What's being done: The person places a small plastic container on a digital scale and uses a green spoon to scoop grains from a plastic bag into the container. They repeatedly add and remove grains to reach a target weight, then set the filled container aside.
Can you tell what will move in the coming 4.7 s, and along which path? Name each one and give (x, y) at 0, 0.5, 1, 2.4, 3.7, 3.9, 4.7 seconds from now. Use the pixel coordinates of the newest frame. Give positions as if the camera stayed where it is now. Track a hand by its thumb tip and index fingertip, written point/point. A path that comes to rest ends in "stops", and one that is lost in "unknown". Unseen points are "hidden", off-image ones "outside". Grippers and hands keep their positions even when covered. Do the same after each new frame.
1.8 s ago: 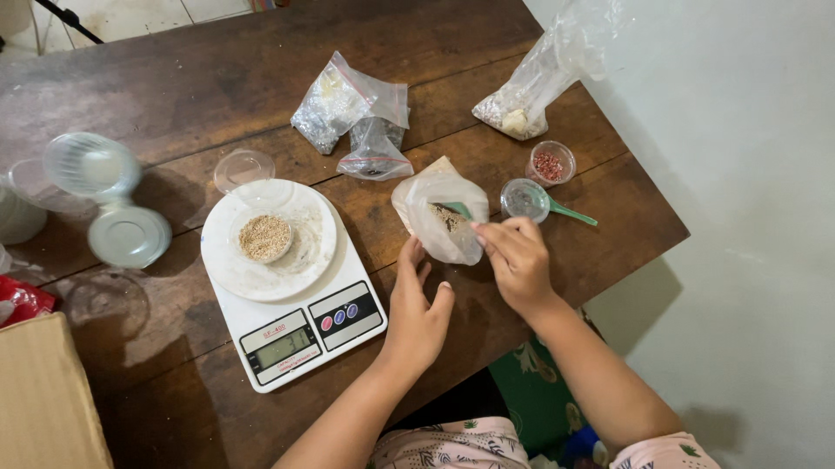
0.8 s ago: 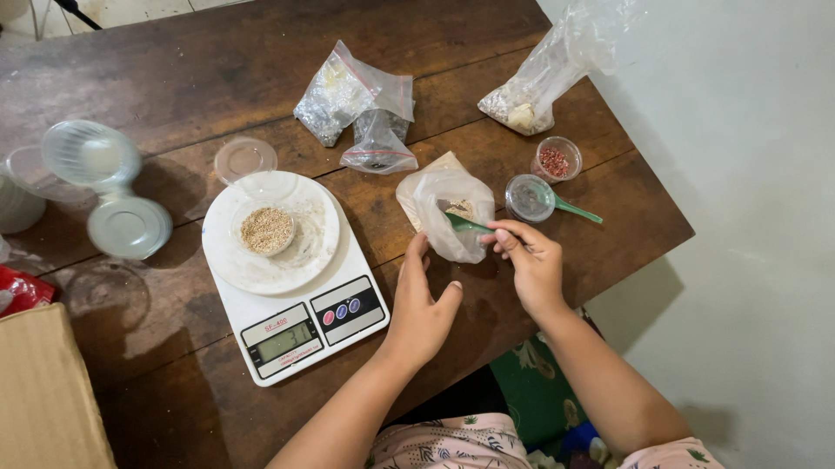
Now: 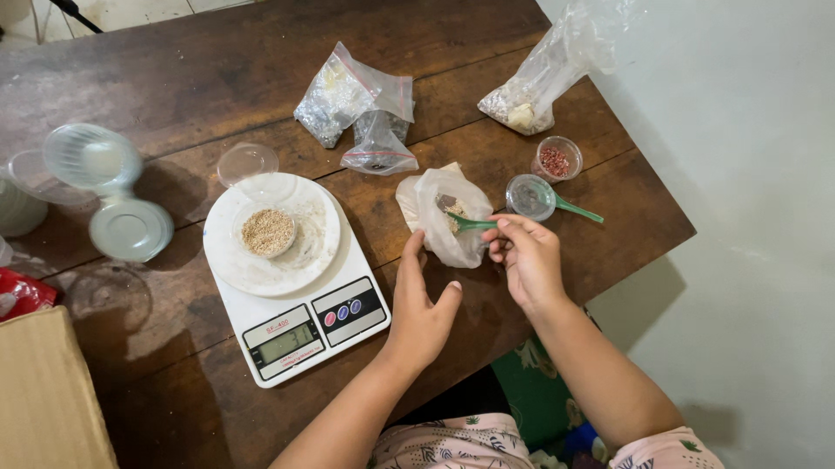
dark green plastic spoon: (480, 224) (486, 215) (488, 216) (303, 203) (295, 208) (291, 206) (262, 225)
left hand: (456, 283)/(420, 226) (457, 286)/(423, 229) (456, 288)/(421, 229) (220, 269)/(158, 224) (222, 275)/(167, 228) stops
right hand: (500, 221)/(491, 216) (515, 214)/(507, 208) (523, 213)/(515, 209) (340, 186)/(331, 181) (324, 198)/(314, 196) (320, 200)/(309, 198) (291, 231)/(277, 232)

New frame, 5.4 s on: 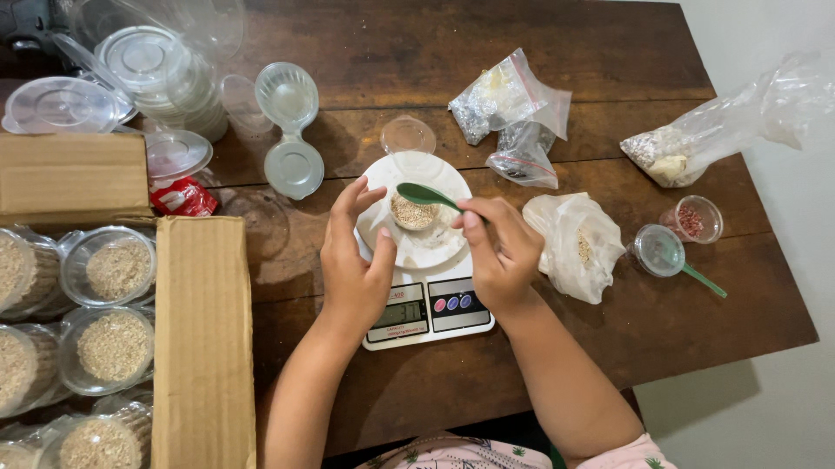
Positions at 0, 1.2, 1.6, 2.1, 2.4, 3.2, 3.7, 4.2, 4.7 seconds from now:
dark green plastic spoon: (441, 199) (450, 208) (438, 209) (456, 199) (504, 196) (636, 252) (631, 257) (609, 274) (616, 267)
white plastic bag of grains: (575, 246) (575, 246) (575, 246) (575, 246) (575, 246) (575, 246) (575, 246) (585, 243) (603, 241)
left hand: (381, 234)/(361, 179) (383, 235)/(371, 183) (383, 234)/(371, 182) (382, 234)/(372, 181) (376, 235)/(367, 182) (568, 317)/(571, 300) (557, 319)/(561, 290) (563, 325)/(572, 288) (574, 326)/(591, 286)
right hand: (468, 211)/(455, 206) (473, 216)/(459, 217) (463, 220)/(448, 217) (480, 212)/(466, 210) (529, 222)/(520, 210) (649, 274)/(642, 266) (647, 276)/(639, 266) (630, 286)/(619, 277) (625, 270)/(618, 261)

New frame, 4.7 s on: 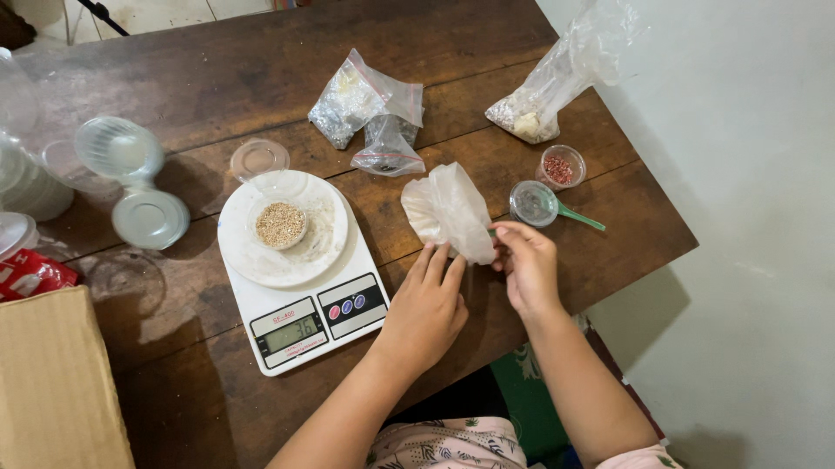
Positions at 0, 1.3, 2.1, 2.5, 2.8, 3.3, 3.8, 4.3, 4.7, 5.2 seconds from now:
dark green plastic spoon: (492, 231) (346, 180) (299, 203) (293, 201) (295, 208) (297, 213) (390, 189) (490, 229) hidden hidden
white plastic bag of grains: (447, 212) (443, 220) (443, 220) (443, 220) (443, 220) (443, 220) (443, 220) (443, 220) (462, 217) (466, 211)
left hand: (457, 296)/(462, 255) (180, 254)/(193, 240) (196, 249)/(215, 236) (194, 250)/(212, 236) (195, 251)/(213, 236) (195, 252)/(213, 237) (188, 250)/(207, 236) (375, 280)/(383, 245) (436, 261)/(443, 223) (435, 267)/(443, 226)
right hand: (500, 231)/(493, 225) (389, 162)/(376, 160) (331, 188)/(324, 187) (314, 196)/(304, 198) (319, 195)/(308, 198) (316, 202)/(305, 209) (434, 206)/(425, 199) (512, 246)/(502, 242) (505, 223)/(498, 213) (514, 220)/(508, 214)

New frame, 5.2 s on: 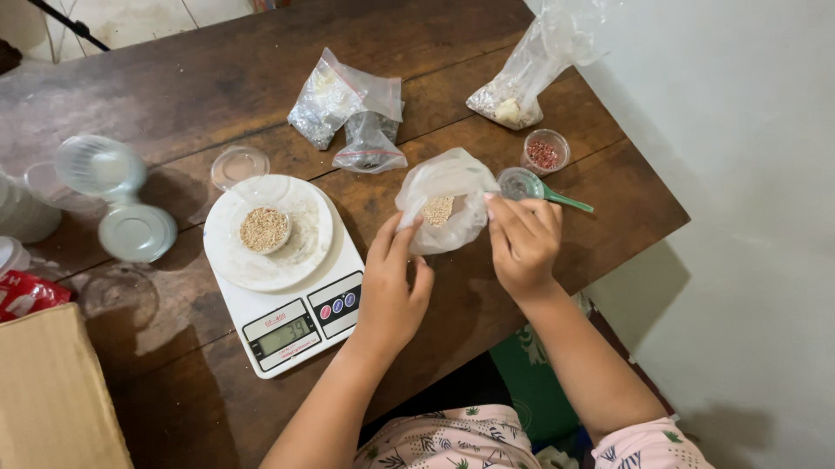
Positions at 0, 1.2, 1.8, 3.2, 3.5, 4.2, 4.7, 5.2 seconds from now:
dark green plastic spoon: hidden (469, 197) (494, 195) (251, 231) (371, 225) (460, 191) (459, 226) (444, 218)
left hand: (416, 259)/(421, 217) (417, 258)/(387, 207) (266, 268)/(231, 235) (199, 269)/(162, 234) (198, 268)/(162, 235) (224, 268)/(204, 233) (217, 269)/(192, 237) (273, 265)/(191, 222)
right hand: (492, 206)/(485, 201) (492, 195)/(484, 186) (535, 187)/(526, 182) (281, 246)/(265, 249) (402, 252)/(402, 239) (475, 205)/(464, 197) (464, 234)/(464, 224) (258, 190)/(248, 155)

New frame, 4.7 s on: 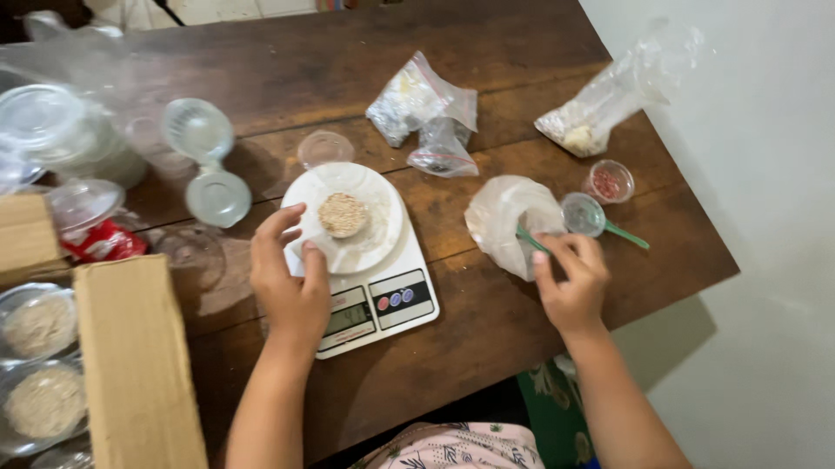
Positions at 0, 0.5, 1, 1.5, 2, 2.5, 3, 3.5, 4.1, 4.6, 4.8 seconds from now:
dark green plastic spoon: (532, 242) (519, 232) stops
small clear hinged-lid container of grains: (343, 215) (343, 215) (338, 220) (344, 221) (342, 223) (337, 224) (337, 221) (354, 222) (354, 228) (363, 231) (367, 237)
left hand: (306, 245)/(295, 211) (351, 251)/(294, 197) (345, 246)/(286, 191) (346, 246)/(315, 199) (346, 246)/(324, 212) (346, 242)/(326, 220) (351, 243)/(326, 220) (356, 245)/(331, 226) (342, 234)/(324, 197) (354, 242)/(335, 203) (362, 246)/(344, 206)
right hand: (536, 251)/(538, 241) (355, 177)/(351, 143) (341, 176)/(335, 139) (374, 214)/(349, 213) (350, 225)/(336, 208) (345, 235)/(335, 214) (347, 232)/(331, 206) (353, 219)/(345, 188) (354, 225)/(342, 195) (368, 199)/(350, 202) (366, 202)/(351, 205)

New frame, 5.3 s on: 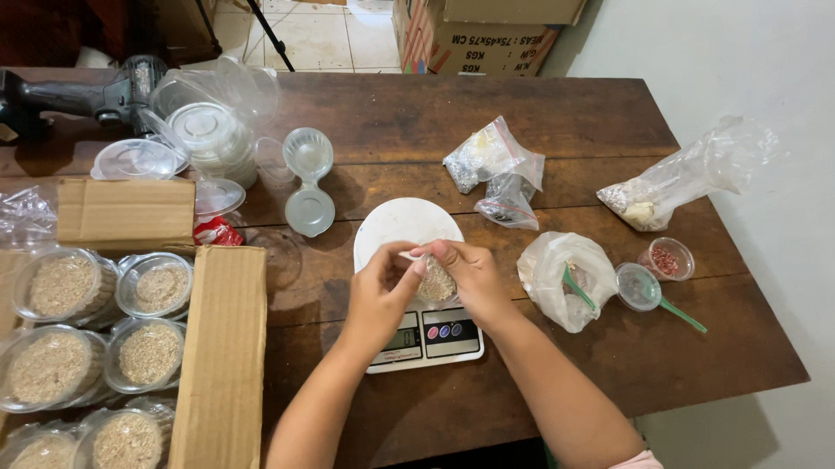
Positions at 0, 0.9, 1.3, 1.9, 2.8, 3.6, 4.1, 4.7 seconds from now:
small clear hinged-lid container of grains: (433, 278) (425, 265) (426, 266) (419, 273) (424, 284) (412, 277) (409, 284) (407, 288)
left hand: (422, 265)/(418, 249) (405, 257)/(402, 264) (407, 255)/(410, 259) (410, 260)/(406, 263) (410, 264)/(411, 269) (391, 254)/(397, 263) (400, 252)/(398, 247) (395, 256)/(395, 259)
right hand: (428, 235)/(414, 245) (403, 292)/(412, 236) (408, 284)/(412, 237) (403, 290)/(403, 248) (432, 257)/(408, 244) (406, 306)/(404, 241) (409, 309)/(403, 240) (412, 299)/(402, 253)

